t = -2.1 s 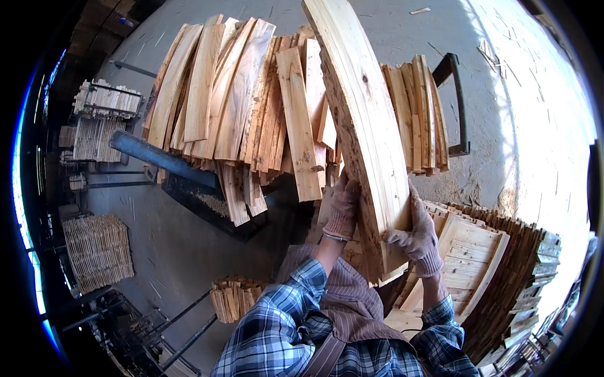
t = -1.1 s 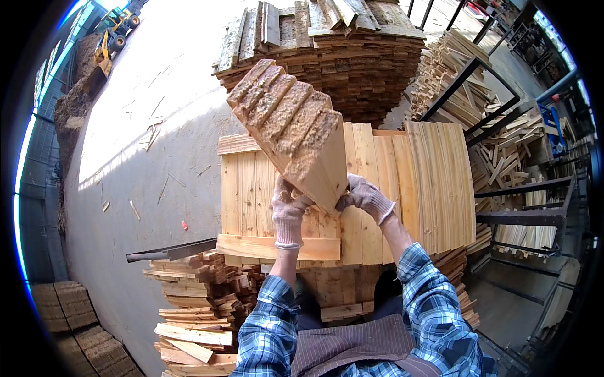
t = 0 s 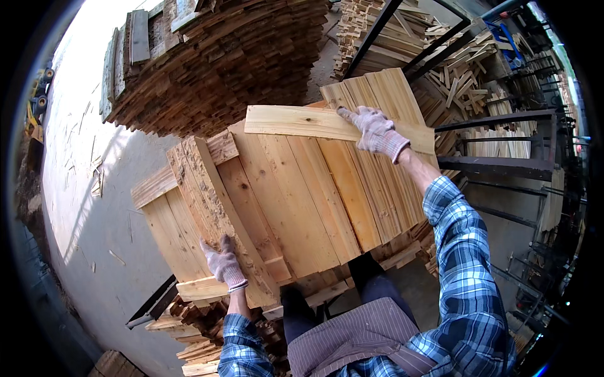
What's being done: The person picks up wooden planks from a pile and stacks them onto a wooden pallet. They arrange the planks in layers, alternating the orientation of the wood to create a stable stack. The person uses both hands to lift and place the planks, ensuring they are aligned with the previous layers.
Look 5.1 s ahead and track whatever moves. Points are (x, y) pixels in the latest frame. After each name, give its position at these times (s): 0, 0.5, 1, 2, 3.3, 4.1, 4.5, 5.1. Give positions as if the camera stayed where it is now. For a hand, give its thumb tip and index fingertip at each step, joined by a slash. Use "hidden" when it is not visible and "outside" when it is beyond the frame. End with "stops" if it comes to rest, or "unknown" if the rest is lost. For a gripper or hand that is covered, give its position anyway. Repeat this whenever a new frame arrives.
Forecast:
bundle of wooden planks: (219, 219) (209, 228) (219, 221) (218, 225) (219, 222) (380, 167) (376, 168) (372, 170)
pale wooden plank: (340, 125) (341, 96) (334, 101) (319, 110) stops
orange-tinted wooden plank: (231, 281) (231, 281) (231, 281) (231, 281) (231, 281) (231, 281) (237, 276) (337, 179)
left hand: (210, 253)/(205, 236) (198, 262)/(213, 244) (207, 258)/(221, 239) (236, 231)/(198, 230) (236, 235)/(199, 228) (276, 274)/(247, 245) (248, 289)/(230, 262) (339, 181)/(308, 168)
right hand: (359, 142)/(342, 112) (331, 97)/(324, 88) (344, 94)/(334, 85) (372, 225)/(360, 208) (381, 229)/(371, 214) (394, 174)/(389, 167) (391, 180)/(387, 175) (386, 184)/(382, 178)

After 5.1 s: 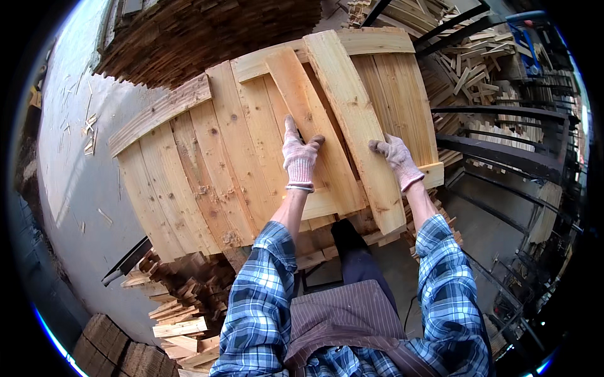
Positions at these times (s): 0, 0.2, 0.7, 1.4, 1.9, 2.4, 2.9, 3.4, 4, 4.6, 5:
bundle of wooden planks: (359, 127) (347, 129) (348, 125) (342, 125) (378, 122) (397, 115) (385, 112) stops
rough ridged wooden plank: (159, 112) (159, 112) (161, 112) (193, 126) (271, 141) (273, 137) (270, 140) (270, 137) (285, 132) (318, 119) (318, 119)
left hand: (321, 136)/(288, 118) (316, 144)/(290, 120) (193, 128)/(171, 101) (206, 121)/(186, 118) (278, 132)/(250, 127) (283, 135)/(253, 131) (283, 135)/(252, 131) (275, 134)/(248, 129) (290, 134)/(263, 128) (312, 168)/(284, 154) (231, 322)/(230, 326)
right hand: (373, 145)/(370, 138) (363, 146)/(361, 147) (346, 157)/(363, 110) (342, 151)/(360, 107) (369, 140)/(399, 97) (384, 127)/(406, 96) (337, 146)/(354, 113) (410, 119)/(420, 97) (423, 113)/(431, 100) (423, 108)/(423, 90) (240, 237)/(233, 219)

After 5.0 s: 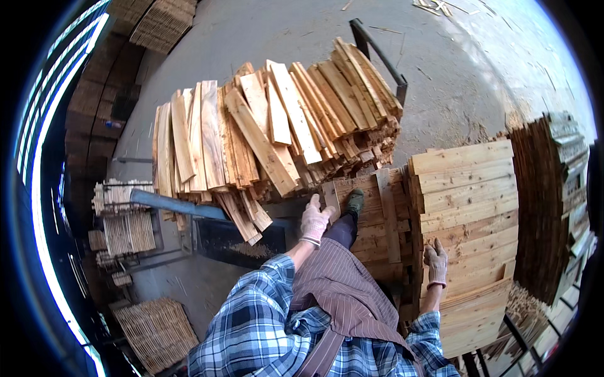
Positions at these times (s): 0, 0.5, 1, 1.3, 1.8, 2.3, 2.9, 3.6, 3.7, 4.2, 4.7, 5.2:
knotty wooden plank: (261, 141) (261, 141) (273, 148) (308, 193) (361, 187) (379, 201) (406, 212) (506, 202) (506, 201) (503, 183) (510, 199) (510, 199)
reddish-brown wooden plank: (278, 113) (278, 113) (294, 142) (323, 196) (416, 207) (412, 209) (428, 220) stops
left hand: (334, 211)/(318, 199) (291, 189)/(289, 190) (306, 203)/(315, 202) (308, 202)/(316, 206) (359, 211)/(361, 204) (376, 220)/(371, 210) (400, 233)/(398, 221) unknown
right hand: (428, 250)/(436, 240) (343, 185)/(347, 177) (306, 164)/(308, 163) (331, 209)/(332, 202) (437, 236)/(443, 223) (421, 240)/(436, 228) (423, 239)/(445, 229) (504, 206)/(510, 196) (502, 209)/(509, 196) (494, 206)/(508, 195) (414, 223)/(422, 203) (316, 179)/(319, 166)

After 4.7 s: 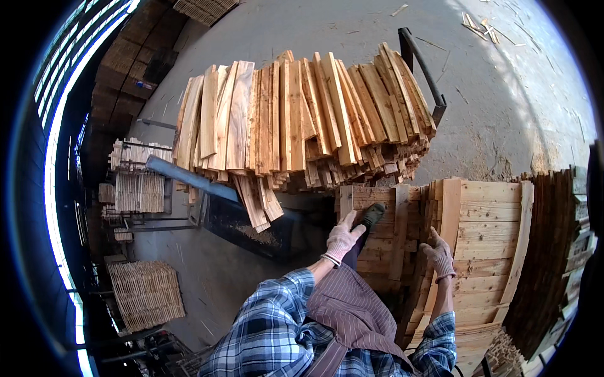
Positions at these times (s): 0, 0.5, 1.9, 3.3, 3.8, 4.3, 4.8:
bundle of wooden planks: (236, 115) (236, 115) (271, 119) (487, 279) (479, 285) (478, 284) (473, 297)
rough pale wooden plank: hidden hidden hidden (486, 240) (493, 225) stops
left hand: (363, 228)/(353, 213) (204, 181)/(205, 183) (304, 135)/(305, 131) (482, 238)/(483, 227) (465, 270)/(485, 243) (473, 263)/(490, 245) (465, 273)/(480, 270)
right hand: (423, 248)/(435, 229) (337, 182)/(342, 170) (286, 135)/(291, 143) (462, 271)/(474, 288) (458, 298)/(471, 307) (452, 289)/(466, 305) (452, 304)/(460, 309)

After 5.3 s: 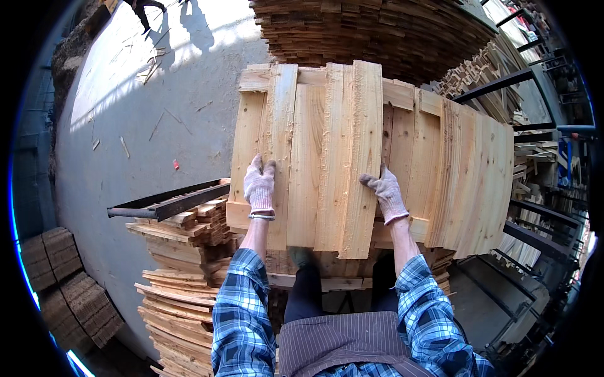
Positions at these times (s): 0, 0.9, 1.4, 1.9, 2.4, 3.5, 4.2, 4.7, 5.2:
bundle of wooden planks: (361, 158) (377, 161) (365, 160) (364, 162) (358, 155) stops
rough pale wooden plank: (277, 156) (247, 151) (238, 146) stops
wooden plank with dark knot: hidden hidden hidden hidden hidden (182, 307) (178, 299) (179, 297) (186, 328)
left hand: (267, 163)/(253, 158) (239, 157)/(236, 152) (228, 154)/(230, 152) (232, 160)/(212, 155) (288, 309)/(279, 307) (240, 361)/(249, 358) (208, 333)/(210, 345) (209, 319)/(202, 334) (218, 343)/(211, 350)
right hand: (374, 173)/(373, 159) (357, 174)/(398, 144) (368, 169)/(390, 149) (367, 171)/(383, 147) (354, 194)/(350, 170) (238, 349)/(232, 331) (217, 311)/(214, 300) (221, 304)/(228, 305) (216, 337)/(225, 336)

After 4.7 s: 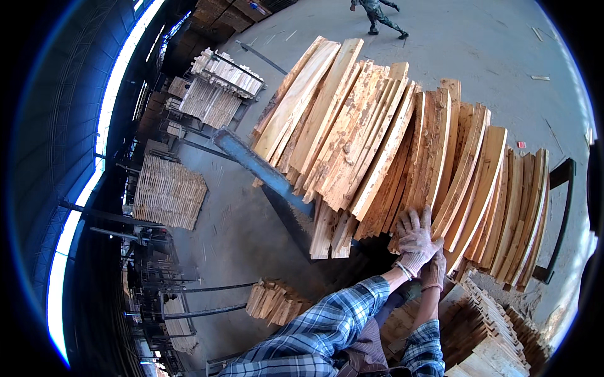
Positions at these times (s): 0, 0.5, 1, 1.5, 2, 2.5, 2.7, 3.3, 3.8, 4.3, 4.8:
wooden plank with dark knot: (462, 172) (444, 196) (446, 297) outside outside outside outside outside outside stops
tan wooden plank: (436, 160) (430, 173) (438, 270) outside outside outside stops
left hand: (440, 240)/(425, 206) (419, 259)/(404, 217) (373, 362)/(381, 322) outside outside outside outside outside outside (531, 334)/(531, 323) (528, 338)/(534, 323)
right hand: (440, 243)/(431, 241) (426, 259)/(418, 261) (444, 328)/(445, 309) outside outside outside outside outside outside stops

